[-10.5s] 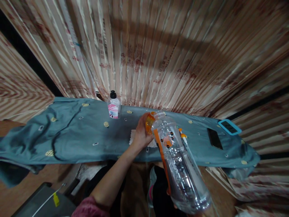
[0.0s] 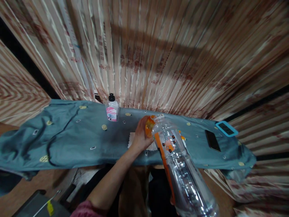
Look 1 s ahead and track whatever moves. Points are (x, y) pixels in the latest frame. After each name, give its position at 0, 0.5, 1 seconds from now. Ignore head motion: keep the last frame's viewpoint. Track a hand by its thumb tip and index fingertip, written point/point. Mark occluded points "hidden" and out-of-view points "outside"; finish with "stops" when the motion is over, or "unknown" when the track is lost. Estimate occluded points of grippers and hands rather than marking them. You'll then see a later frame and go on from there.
left hand: (160, 133)/(151, 119) (158, 132)/(152, 119) (155, 129)/(151, 118)

